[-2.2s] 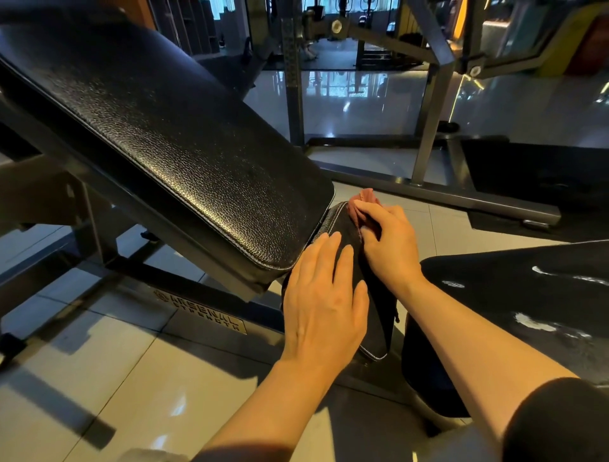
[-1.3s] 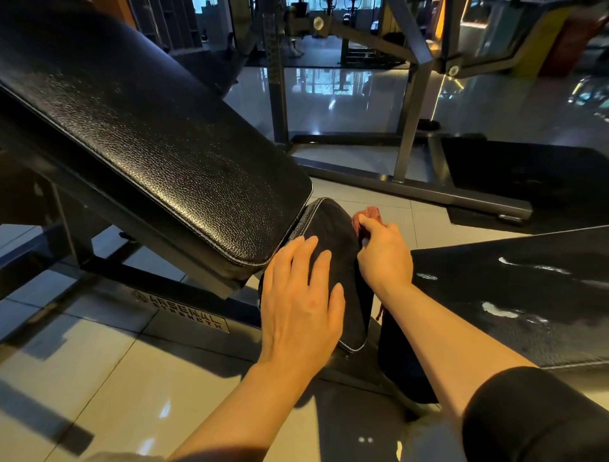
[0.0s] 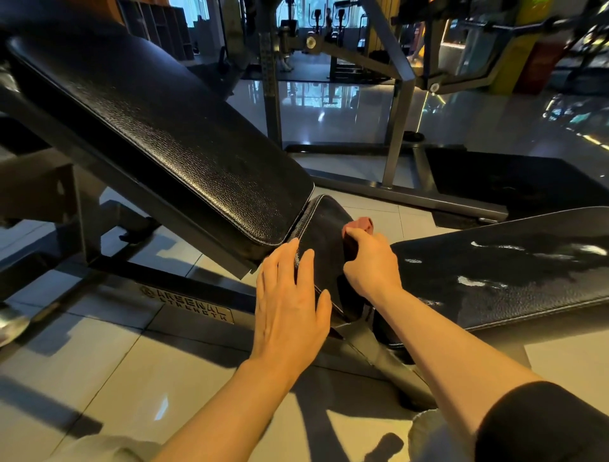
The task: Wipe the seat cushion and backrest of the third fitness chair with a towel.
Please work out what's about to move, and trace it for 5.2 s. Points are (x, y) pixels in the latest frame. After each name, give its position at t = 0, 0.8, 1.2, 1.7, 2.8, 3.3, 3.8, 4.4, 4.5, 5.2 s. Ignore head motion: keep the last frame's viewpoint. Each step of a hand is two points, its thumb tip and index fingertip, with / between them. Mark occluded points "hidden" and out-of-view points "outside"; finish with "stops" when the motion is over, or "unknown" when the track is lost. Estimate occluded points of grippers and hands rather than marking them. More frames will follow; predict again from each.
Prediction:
reddish-brown towel: (358, 231) (331, 252) (313, 255) (333, 251) (364, 266) (331, 203) (358, 212) (347, 212) (364, 233) (322, 194)
left hand: (323, 294)/(308, 254) (317, 306)/(298, 255) (308, 306)/(296, 252) (314, 302)/(296, 248) (323, 300)/(318, 256) (327, 279)/(320, 248) (332, 272)/(323, 245) (326, 280)/(313, 243) stops
right hand: (349, 260)/(349, 224) (326, 250)/(334, 213) (312, 259)/(305, 225) (329, 250)/(331, 218) (370, 264)/(366, 245) (334, 232)/(322, 205) (357, 234)/(349, 209) (345, 231)/(342, 212) (364, 243)/(362, 228) (324, 217)/(319, 195)

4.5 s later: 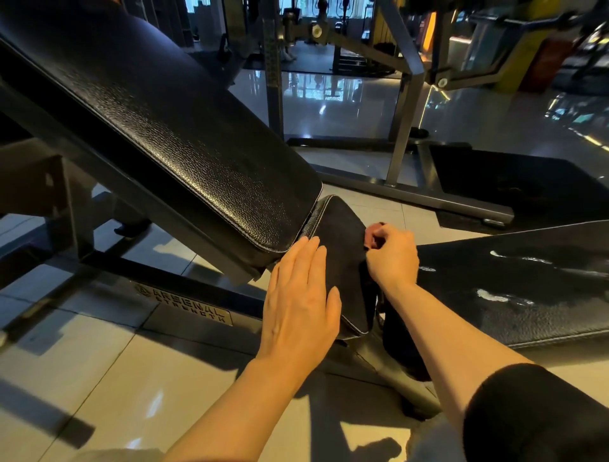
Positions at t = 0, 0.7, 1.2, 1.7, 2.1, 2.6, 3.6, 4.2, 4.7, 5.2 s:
reddish-brown towel: (374, 237) (331, 196) (341, 200) (351, 215) (367, 250) (367, 304) (593, 243) (559, 235) (576, 262) (596, 274)
left hand: (332, 289)/(320, 250) (333, 289)/(322, 249) (335, 288)/(324, 249) (336, 286)/(322, 249) (324, 307)/(312, 258) (332, 338)/(318, 274) (499, 294)/(480, 256) (497, 324)/(457, 278) (492, 313)/(455, 274) (490, 316)/(457, 276)
right hand: (374, 248)/(372, 232) (333, 221)/(327, 196) (349, 229)/(336, 202) (351, 238)/(346, 212) (365, 286)/(362, 259) (370, 343)/(365, 308) (562, 257)/(595, 226) (529, 251)/(551, 252) (573, 240)/(586, 239) (575, 251)/(571, 232)

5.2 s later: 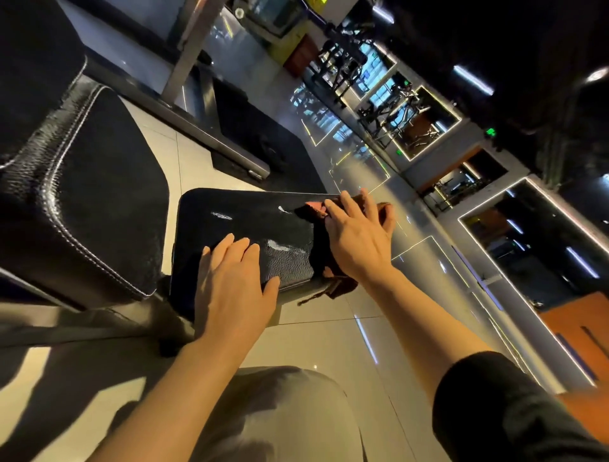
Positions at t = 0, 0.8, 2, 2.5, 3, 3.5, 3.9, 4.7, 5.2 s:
reddish-brown towel: (335, 233) (258, 231) (268, 218) (212, 226) (219, 233) (209, 217) (213, 238) (297, 223) (288, 226)
left hand: (278, 266)/(255, 229) (258, 266)/(230, 222) (247, 270)/(227, 241) (210, 280)/(197, 253) (207, 282)/(188, 249) (210, 284)/(180, 256) (206, 296)/(181, 263) (259, 290)/(255, 264) (237, 288)/(226, 261)
right hand: (330, 217)/(329, 202) (244, 222)/(244, 192) (247, 212)/(259, 196) (183, 226)/(174, 203) (190, 231)/(187, 203) (172, 211)/(176, 204) (185, 244)/(180, 214) (284, 210)/(284, 189) (270, 220)/(279, 205)

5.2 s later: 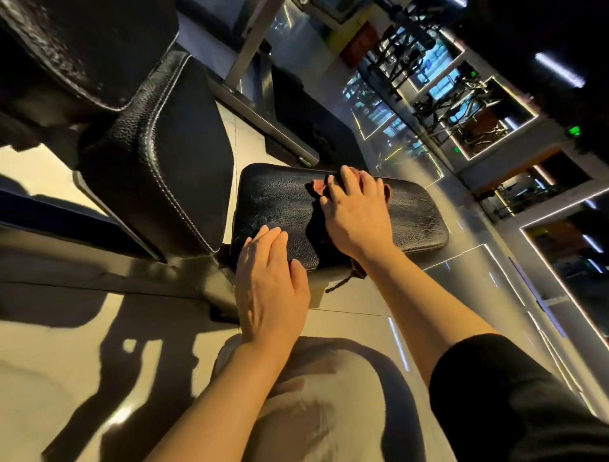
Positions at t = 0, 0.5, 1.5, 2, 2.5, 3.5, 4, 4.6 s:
reddish-brown towel: (343, 205) (271, 201) (387, 209) (308, 200) (297, 231) (268, 274) (275, 280) (271, 267)
left hand: (289, 258)/(281, 231) (256, 262)/(239, 232) (304, 269)/(298, 244) (261, 257)/(248, 229) (265, 290)/(249, 257) (231, 316)/(216, 262) (236, 319)/(227, 263) (243, 307)/(230, 255)
right hand: (326, 197)/(335, 184) (237, 193)/(239, 176) (378, 191)/(381, 180) (282, 196)/(296, 191) (283, 228)/(281, 207) (242, 284)/(233, 257) (268, 276)/(245, 261) (257, 257)/(247, 240)

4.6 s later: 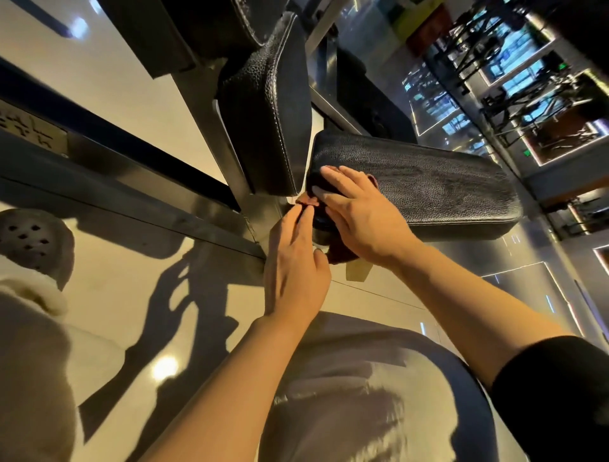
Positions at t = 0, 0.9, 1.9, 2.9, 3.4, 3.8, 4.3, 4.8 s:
reddish-brown towel: (338, 217) (342, 190) (367, 181) (342, 164) (372, 162) (478, 190) (378, 166) (330, 190)
left hand: (312, 246)/(306, 198) (320, 236)/(316, 197) (324, 229)/(325, 196) (328, 202)/(327, 187) (366, 217)/(371, 192) (394, 226)/(400, 201) (342, 221)/(334, 193) (314, 237)/(302, 210)
right hand: (328, 205)/(318, 191) (316, 172)/(310, 157) (346, 172)/(348, 169) (321, 151)/(318, 137) (360, 149)/(356, 131) (475, 166)/(473, 157) (358, 156)/(366, 157) (303, 183)/(303, 180)

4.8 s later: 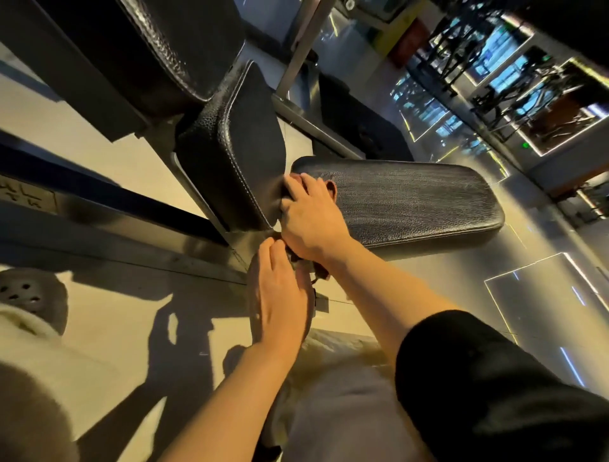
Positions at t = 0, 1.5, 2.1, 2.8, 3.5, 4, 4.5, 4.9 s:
reddish-brown towel: (308, 215) (314, 239) (389, 217) (373, 207) (376, 190) (313, 181) (424, 188) (438, 192)
left hand: (295, 265)/(281, 239) (293, 280)/(282, 237) (311, 264)/(307, 231) (342, 268)/(341, 237) (322, 239)/(316, 215) (302, 238)/(299, 214) (355, 244)/(353, 217) (359, 248)/(357, 224)
right hand: (279, 213)/(282, 208) (300, 247)/(285, 231) (378, 208)/(374, 200) (360, 191)/(353, 178) (355, 182)/(362, 173) (291, 182)/(285, 178) (416, 176)/(410, 164) (421, 179)/(422, 171)

